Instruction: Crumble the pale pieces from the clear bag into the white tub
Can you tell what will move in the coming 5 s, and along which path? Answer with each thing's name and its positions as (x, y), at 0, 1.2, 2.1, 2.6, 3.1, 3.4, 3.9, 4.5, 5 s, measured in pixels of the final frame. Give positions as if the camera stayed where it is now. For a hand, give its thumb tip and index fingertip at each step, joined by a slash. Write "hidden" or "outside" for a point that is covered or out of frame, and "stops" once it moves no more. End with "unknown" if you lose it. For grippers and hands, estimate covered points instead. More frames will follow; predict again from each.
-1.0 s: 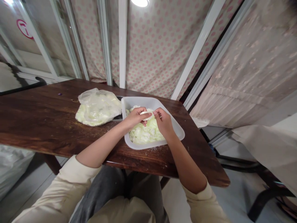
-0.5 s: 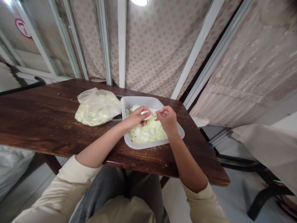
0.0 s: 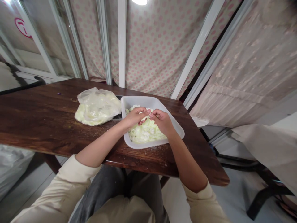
left hand: (152, 111)/(146, 118) (152, 112)/(151, 113) (152, 113)/(149, 120) (151, 111)/(150, 116) (152, 112)/(147, 119) (152, 110)/(150, 120) (151, 111)/(149, 120) (152, 114)/(152, 121) (153, 116)/(153, 122)
right hand: (150, 114)/(151, 118) (149, 113)/(151, 118) (151, 112)/(152, 118) (157, 112)/(159, 117) (149, 115)/(151, 117) (151, 115)/(152, 119) (152, 112)/(154, 115) (155, 111)/(157, 112) (157, 112)/(159, 116)

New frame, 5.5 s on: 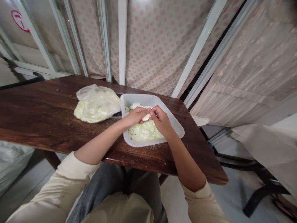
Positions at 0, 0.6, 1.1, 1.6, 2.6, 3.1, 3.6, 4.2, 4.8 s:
small stack of pale pieces: (147, 117) (142, 110) (143, 111) (146, 113) (147, 116) (148, 113) (147, 116) stops
left hand: (153, 109)/(149, 119) (152, 109)/(145, 115) (152, 109)/(148, 115) (150, 108)/(151, 113) (151, 110)/(151, 118) (155, 114)/(151, 119) (150, 115)/(150, 119) (153, 113)/(152, 119) (151, 111)/(153, 115)
right hand: (151, 112)/(152, 116) (157, 108)/(156, 113) (152, 110)/(153, 115) (154, 110)/(156, 112) (152, 111)/(152, 112) (153, 112)/(152, 114) (156, 110)/(153, 110) (155, 109)/(155, 105) (156, 110)/(154, 111)

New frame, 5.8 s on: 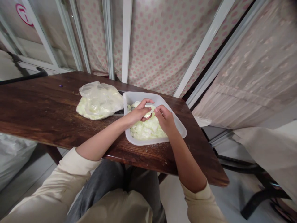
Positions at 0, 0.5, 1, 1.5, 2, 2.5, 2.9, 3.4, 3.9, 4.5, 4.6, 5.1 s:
left hand: (152, 108)/(154, 104) (152, 108)/(153, 105) (155, 109)/(155, 105) (154, 109)/(151, 112) (153, 109)/(153, 110) (152, 110)/(151, 107) (154, 107)/(153, 108) (155, 109)/(153, 110) (152, 109)/(150, 111) (155, 112)/(148, 116) stops
right hand: (155, 109)/(155, 114) (162, 107)/(162, 112) (154, 112)/(155, 116) (157, 109)/(156, 112) (161, 106)/(163, 115) (157, 108)/(157, 112) (150, 113)/(152, 112) (157, 108)/(158, 114) (164, 105)/(161, 109) (156, 109)/(155, 111) (157, 109)/(156, 111) (158, 107)/(155, 110)

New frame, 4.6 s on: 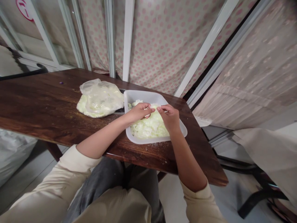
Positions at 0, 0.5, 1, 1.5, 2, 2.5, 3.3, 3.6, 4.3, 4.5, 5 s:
small stack of pale pieces: (148, 113) (147, 113) (148, 112) (149, 113) (148, 111) (147, 112) (149, 114) (149, 114) (150, 109) (155, 97) (158, 76)
left hand: (155, 110)/(150, 114) (156, 111)/(151, 113) (151, 109)/(151, 106) (156, 107)/(154, 108) (157, 108)/(153, 111) (156, 106)/(149, 112) (154, 110)/(152, 109) (155, 108)/(153, 107) (159, 108)/(152, 111) (166, 97)/(155, 100) (167, 59)/(165, 67)
right hand: (158, 108)/(157, 110) (159, 106)/(156, 109) (162, 106)/(160, 108) (153, 111)/(154, 113) (158, 107)/(157, 109) (165, 104)/(165, 112) (164, 105)/(163, 109) (152, 111)/(155, 114) (155, 107)/(157, 108) (162, 96)/(163, 99) (183, 67)/(184, 86)

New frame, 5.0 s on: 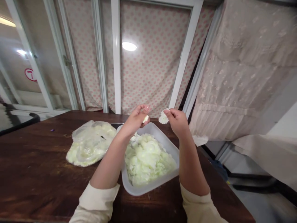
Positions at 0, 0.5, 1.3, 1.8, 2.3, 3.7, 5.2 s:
left hand: (150, 107)/(150, 110) (149, 107)/(152, 109) (148, 114)/(147, 109) (153, 114)/(151, 112) (149, 113)/(148, 110) (148, 113)/(147, 116) (153, 113)/(153, 116)
right hand: (164, 110)/(169, 121) (149, 116)/(150, 117) (160, 112)/(161, 116) (153, 113)/(153, 116) (154, 115)/(158, 118) (154, 115)/(160, 108) (148, 120)/(147, 118)

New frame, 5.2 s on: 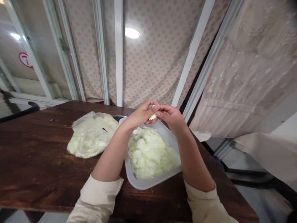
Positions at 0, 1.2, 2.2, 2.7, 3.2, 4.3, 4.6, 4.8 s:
left hand: (162, 104)/(160, 109) (155, 106)/(157, 106) (154, 109)/(156, 101) (157, 105)/(158, 101) (159, 101)/(160, 104) (155, 108)/(155, 100) (156, 107)/(156, 100) (157, 105)/(157, 100)
right hand: (156, 112)/(154, 110) (163, 104)/(160, 105) (163, 107)/(170, 107) (161, 105)/(164, 107) (156, 109)/(156, 109) (163, 104)/(162, 101) (163, 104)/(161, 103) (165, 103)/(158, 107)

